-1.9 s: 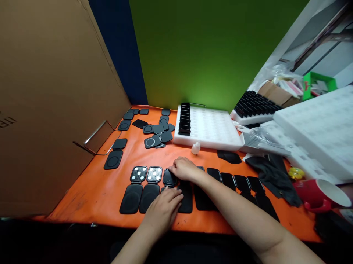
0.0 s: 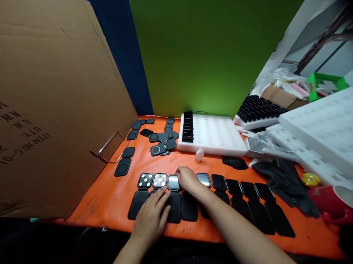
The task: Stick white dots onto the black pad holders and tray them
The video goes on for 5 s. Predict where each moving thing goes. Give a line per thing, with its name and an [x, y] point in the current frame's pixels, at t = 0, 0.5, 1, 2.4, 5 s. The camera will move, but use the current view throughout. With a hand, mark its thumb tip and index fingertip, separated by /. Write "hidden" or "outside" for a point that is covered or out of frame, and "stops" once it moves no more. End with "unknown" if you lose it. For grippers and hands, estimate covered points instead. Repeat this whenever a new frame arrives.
black square cover pad: hidden hidden [233, 159] [160, 180] [162, 178]
left hand: [168, 209]/[172, 194] [173, 213]/[178, 195] [171, 212]/[174, 199] [161, 199]/[165, 192] unknown
right hand: [179, 172]/[175, 174] [225, 170]/[223, 172] [237, 161]/[238, 158] [156, 172]/[159, 175] [236, 171]/[236, 178]

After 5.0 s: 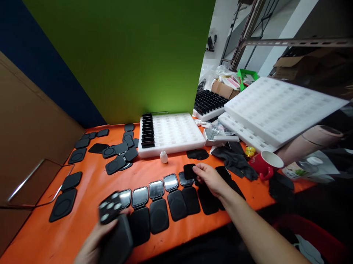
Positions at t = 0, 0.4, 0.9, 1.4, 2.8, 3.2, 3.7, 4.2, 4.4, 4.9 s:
black hinged pad holder: hidden [165, 226] [166, 231] [167, 232] [161, 243] [157, 254] [84, 247] [95, 231] [96, 234] [96, 234]
black square cover pad: [190, 172] [163, 200] [163, 201] [163, 204] [159, 209] [156, 224] [90, 215] [102, 207] stops
right hand: [194, 167]/[196, 173] [169, 193]/[173, 199] [167, 196]/[171, 203] [169, 198]/[173, 205] [165, 201]/[167, 213] [161, 216]/[168, 227] [176, 216]/[173, 223] [178, 217]/[175, 199] [182, 213]/[178, 197] [189, 224]/[184, 194]

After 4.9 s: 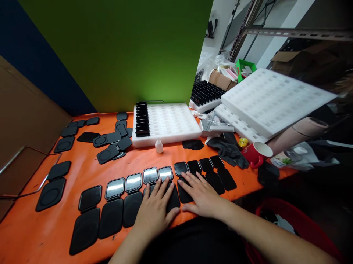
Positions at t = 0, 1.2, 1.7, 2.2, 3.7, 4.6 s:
left hand: [176, 208]/[176, 183] [172, 211]/[176, 196] [175, 213]/[181, 196] [176, 212]/[180, 194] [105, 234]/[113, 219] [108, 229]/[112, 215]
right hand: [183, 208]/[178, 181] [191, 200]/[189, 189] [192, 198]/[190, 186] [192, 198]/[190, 184] [193, 198]/[191, 190] [194, 197]/[191, 188]

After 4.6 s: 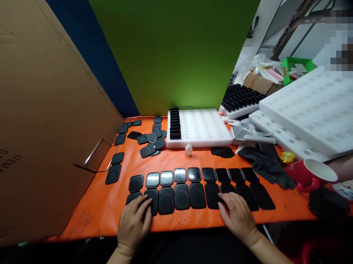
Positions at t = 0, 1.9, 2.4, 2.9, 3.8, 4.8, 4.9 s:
dark gray cloth: hidden [253, 184] [264, 180] [255, 189] [206, 185] [190, 184] [192, 184]
right hand: [222, 204]/[220, 195] [245, 179]/[250, 169] [257, 177]/[256, 176] [236, 184]/[238, 183] [206, 193]/[202, 175] [180, 189]/[179, 184] [181, 184]/[180, 181]

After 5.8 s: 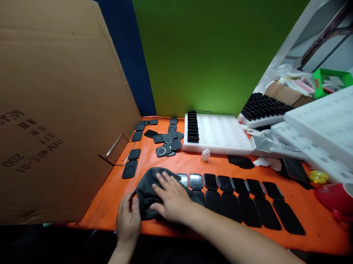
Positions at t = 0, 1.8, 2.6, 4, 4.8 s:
black hinged pad holder: [181, 193] [181, 193] [181, 193] [184, 220] [196, 217]
dark gray cloth: [160, 191] [276, 168] [274, 171] stops
left hand: [136, 200]/[136, 190] [152, 200]/[152, 186] [155, 229]/[157, 201] [156, 230]/[158, 202] [202, 216]/[206, 211]
right hand: [154, 208]/[155, 186] [270, 177]/[263, 169] [192, 248]/[185, 229] [191, 237]/[177, 227] [212, 245]/[197, 228]

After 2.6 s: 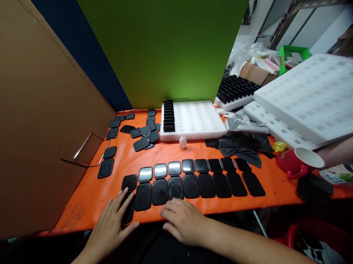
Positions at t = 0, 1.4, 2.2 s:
black hinged pad holder: [160, 185] [159, 206] [163, 201]
left hand: [135, 219]/[134, 194] [135, 220]/[134, 195] [168, 200]/[176, 194]
right hand: [165, 228]/[160, 213] [164, 219]/[150, 214] [173, 223]/[160, 211]

